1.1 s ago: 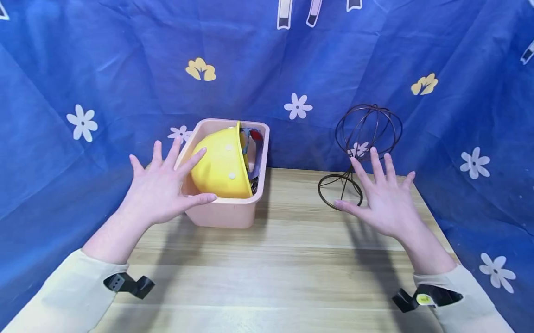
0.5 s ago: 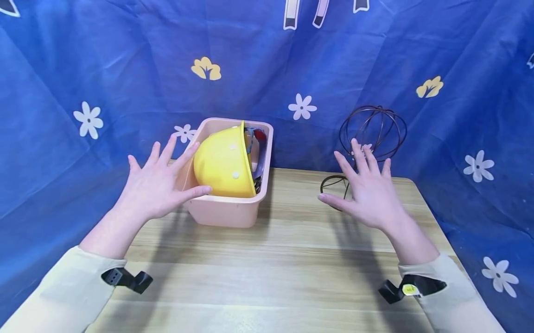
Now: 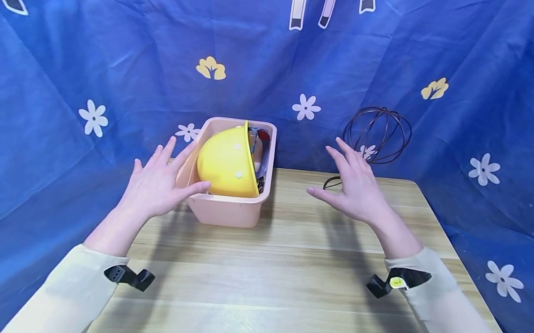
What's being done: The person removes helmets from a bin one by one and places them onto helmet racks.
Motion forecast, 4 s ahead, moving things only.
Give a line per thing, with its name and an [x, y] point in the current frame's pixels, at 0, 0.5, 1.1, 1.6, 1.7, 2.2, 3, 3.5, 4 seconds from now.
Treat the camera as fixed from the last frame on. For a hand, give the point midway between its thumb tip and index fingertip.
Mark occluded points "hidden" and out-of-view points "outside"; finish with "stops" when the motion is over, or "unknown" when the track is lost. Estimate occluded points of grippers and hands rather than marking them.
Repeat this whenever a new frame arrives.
left hand: [187, 162] [179, 158] [174, 154] [174, 158] [173, 159] [171, 162] stops
right hand: [304, 168] [293, 160] [283, 153] [273, 152] [271, 151] [264, 151] [252, 149] [243, 148] [233, 148]

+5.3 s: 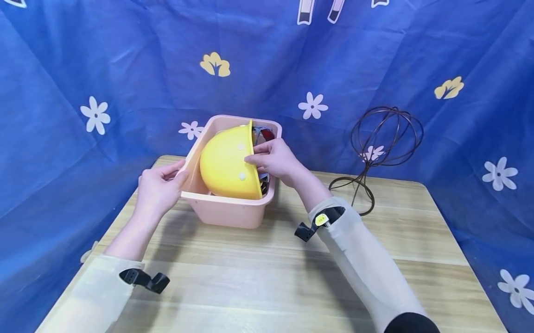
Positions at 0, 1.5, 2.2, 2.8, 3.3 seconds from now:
yellow hard hat: [231, 164] [236, 155] [246, 141] [266, 123] [292, 110]
right hand: [231, 156] [247, 144] [262, 128] [289, 113] [316, 103]

